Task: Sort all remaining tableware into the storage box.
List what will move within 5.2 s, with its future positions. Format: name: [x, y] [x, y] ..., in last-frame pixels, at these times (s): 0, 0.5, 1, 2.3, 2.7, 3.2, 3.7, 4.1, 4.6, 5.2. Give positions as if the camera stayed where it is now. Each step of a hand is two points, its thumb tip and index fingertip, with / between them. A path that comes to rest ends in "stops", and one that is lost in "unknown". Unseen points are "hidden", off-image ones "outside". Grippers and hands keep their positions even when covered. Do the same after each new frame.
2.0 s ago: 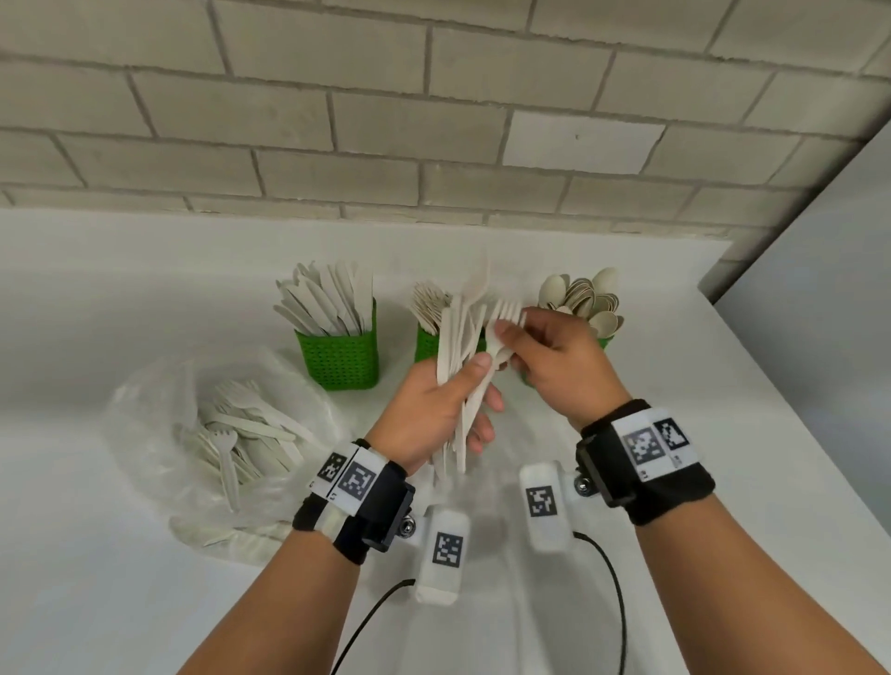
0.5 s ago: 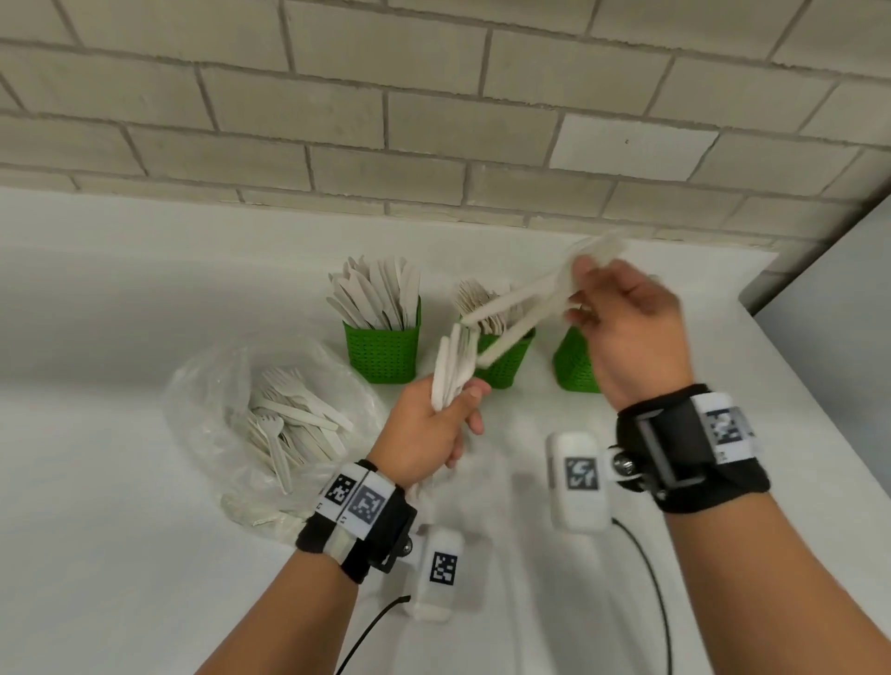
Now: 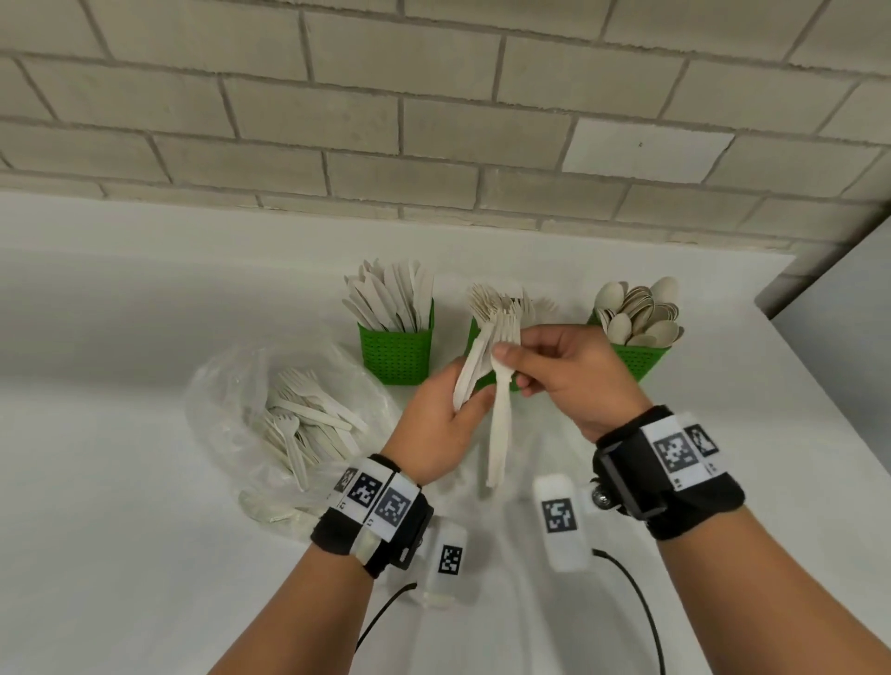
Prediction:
bunch of white plastic forks: [501, 390] [522, 368] [552, 318] [556, 290] hidden hidden hidden hidden hidden hidden
bunch of white plastic knives: [468, 381] [449, 378] [427, 372] [395, 344] [390, 348] [337, 340] [365, 376] [394, 374] [387, 351] [416, 373]
left hand: [494, 384]/[498, 373] [478, 360]/[497, 373] [450, 350]/[472, 366] [423, 311]/[444, 326] [405, 305]/[432, 326] [341, 296]/[372, 319] [406, 333]/[416, 343] [439, 387]/[440, 397] [443, 350]/[421, 370] [397, 308]/[441, 309]
right hand: [498, 348]/[500, 359] [528, 316]/[530, 320] [585, 285]/[582, 297] [573, 261]/[571, 265] [518, 328]/[533, 310] [494, 408]/[483, 401] [513, 381]/[505, 373] [530, 371]/[522, 363] [543, 322]/[527, 344] [446, 406]/[457, 383]

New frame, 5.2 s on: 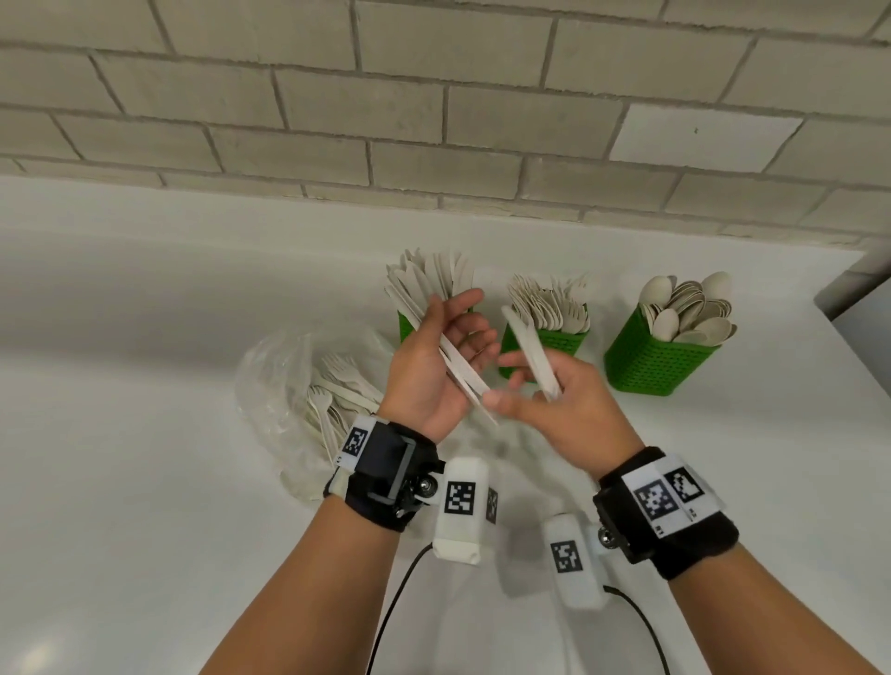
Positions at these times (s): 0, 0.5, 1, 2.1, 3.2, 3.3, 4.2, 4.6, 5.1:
clear plastic bag: [306, 401] [306, 401] [306, 401] [306, 401] [313, 366] [307, 380] [296, 421] [313, 408] [313, 408]
bunch of white plastic knives: [457, 362] [557, 344] [557, 341] [471, 233] hidden hidden hidden hidden hidden
bunch of mixed white plastic cutlery: [338, 401] [338, 401] [338, 401] [338, 401] [325, 422] [328, 410] [314, 412] [338, 324] [327, 394]
left hand: [440, 297]/[483, 299] [505, 350]/[482, 302] [532, 357]/[523, 310] [325, 330]/[317, 313] [302, 377]/[279, 368] [285, 382]/[269, 379] [242, 360]/[244, 360] [256, 366]/[205, 322] [377, 386]/[370, 377]
right hand: [486, 396]/[497, 374] [529, 353]/[533, 374] [521, 331]/[517, 353] [433, 243]/[452, 259] [309, 449]/[326, 406] [321, 443]/[336, 409] [337, 458]/[339, 437] [326, 367]/[336, 338] [329, 415]/[329, 398]

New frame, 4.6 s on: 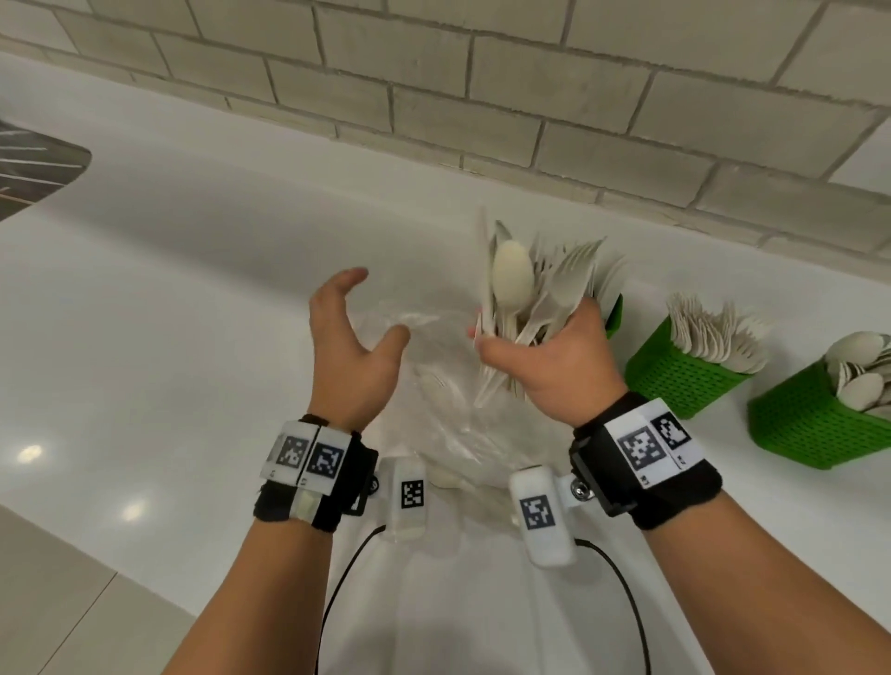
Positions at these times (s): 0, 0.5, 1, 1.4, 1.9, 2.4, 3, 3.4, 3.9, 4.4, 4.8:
bunch of mixed white plastic cutlery: [526, 306] [471, 368] [594, 353] [691, 440] [667, 438] [643, 426] [630, 387] [635, 375] [657, 383] [659, 406] [642, 404]
few white plastic forks: hidden hidden hidden hidden [772, 425] [739, 437] outside hidden hidden hidden hidden
left hand: [408, 325]/[371, 273] [511, 373]/[502, 361] [638, 349]/[631, 322] [730, 453]/[722, 409] [703, 450]/[712, 423] [686, 444]/[681, 424] [676, 394]/[668, 375] [675, 383]/[669, 364] [705, 396]/[696, 377] [702, 429]/[707, 418] [690, 432]/[684, 415]
right hand: [477, 343]/[491, 317] [454, 388]/[454, 371] [650, 347]/[677, 418] [735, 465]/[744, 474] [736, 451]/[745, 463] [713, 401]/[701, 437] [880, 202]/outside [800, 262]/[813, 240] [685, 349]/[710, 379] [697, 363]/[691, 395] [694, 355]/[694, 394]

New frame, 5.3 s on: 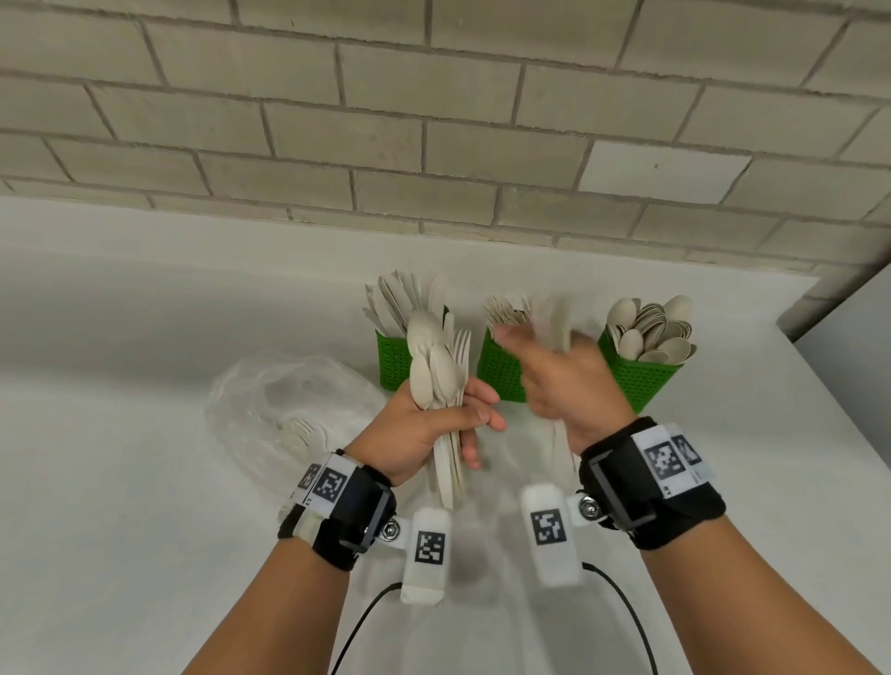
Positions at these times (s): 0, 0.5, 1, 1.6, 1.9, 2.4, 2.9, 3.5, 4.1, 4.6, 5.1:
bunch of mixed white plastic cutlery: [441, 401] [419, 401] [443, 409] [441, 383] [416, 377] [431, 354] [451, 332] [435, 337] stops
bunch of white plastic forks: [557, 369] [590, 349] [525, 351] [506, 409] [551, 375] [647, 256] [581, 275] [572, 267] [575, 278] [575, 255] hidden
left hand: [488, 413]/[495, 400] [463, 401]/[489, 385] [486, 435]/[512, 415] [489, 377]/[478, 398] [457, 358]/[469, 354] [478, 335]/[484, 335] [486, 313]/[493, 303] [473, 319]/[479, 312] stops
right hand: [494, 334]/[506, 359] [558, 299]/[567, 311] [479, 324]/[494, 355] [472, 432]/[491, 429] [500, 389]/[511, 383] [584, 243]/[609, 277] [539, 266]/[541, 271] [559, 272]/[581, 229] [547, 264]/[577, 209] [564, 261]/[535, 229] [556, 289]/[581, 222]

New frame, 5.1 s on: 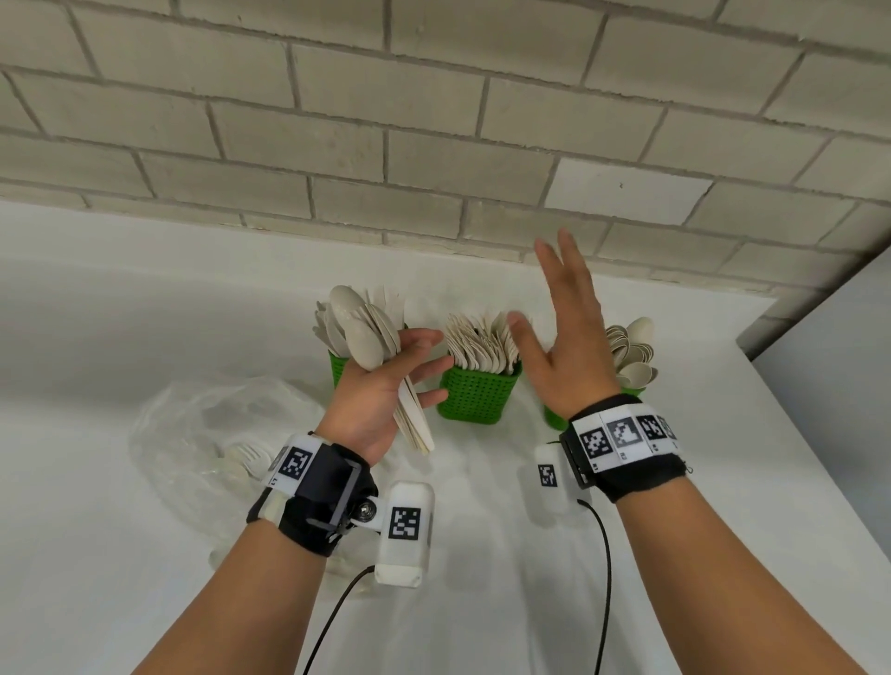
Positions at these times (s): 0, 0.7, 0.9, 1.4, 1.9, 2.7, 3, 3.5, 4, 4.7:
bunch of mixed white plastic cutlery: [381, 362] [414, 369] [440, 388] [424, 432] [438, 457] [450, 454] [452, 437] [486, 420] [485, 435] [469, 453]
few white plastic spoons: hidden hidden hidden [471, 417] [479, 431] [493, 452] [547, 416] [641, 349] hidden hidden
left hand: [427, 342]/[435, 335] [459, 356]/[474, 364] [486, 413]/[479, 417] [459, 418]/[472, 418] [474, 443]/[495, 449] [482, 452]/[500, 450] [482, 433]/[498, 433] [513, 413]/[534, 416] [523, 427]/[530, 429] [515, 444]/[535, 456]
right hand: [516, 312]/[541, 244] [489, 321]/[489, 297] [429, 376]/[435, 365] [479, 392]/[477, 392] [476, 430]/[469, 407] [486, 433]/[499, 420] [554, 392]/[578, 388] [626, 356]/[640, 311] [500, 378]/[500, 370] [496, 398]/[485, 382]

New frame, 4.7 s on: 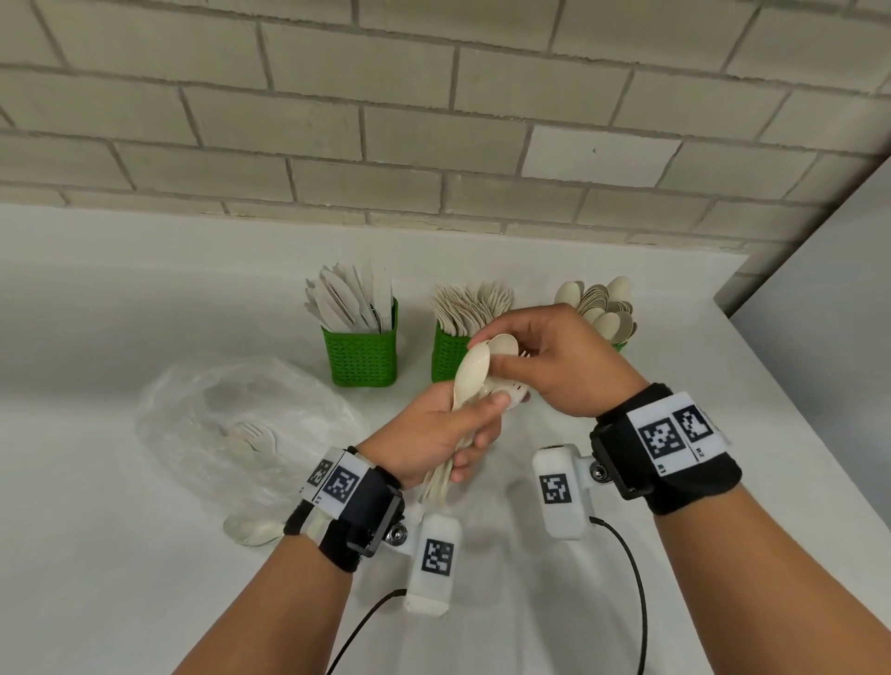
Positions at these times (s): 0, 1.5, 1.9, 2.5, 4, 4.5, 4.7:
bunch of mixed white plastic cutlery: [462, 406] [440, 383] [431, 382] [460, 399] [451, 371] [414, 376] [405, 370]
few white plastic spoons: hidden [501, 394] [488, 396] [498, 399] [578, 301] hidden hidden
white plastic fork: hidden [437, 348] [445, 347] [478, 360] [463, 337] [530, 308] [532, 278]
left hand: [504, 394]/[524, 405] [469, 371]/[470, 393] [476, 384]/[470, 395] [498, 397]/[481, 419] [485, 354]/[509, 370] [436, 354]/[469, 372] [419, 351]/[433, 371]
right hand: [484, 354]/[472, 340] [510, 336]/[505, 333] [486, 343]/[480, 343] [505, 332]/[491, 374] [551, 282]/[540, 275] [569, 259]/[555, 252] [562, 241]/[550, 227]

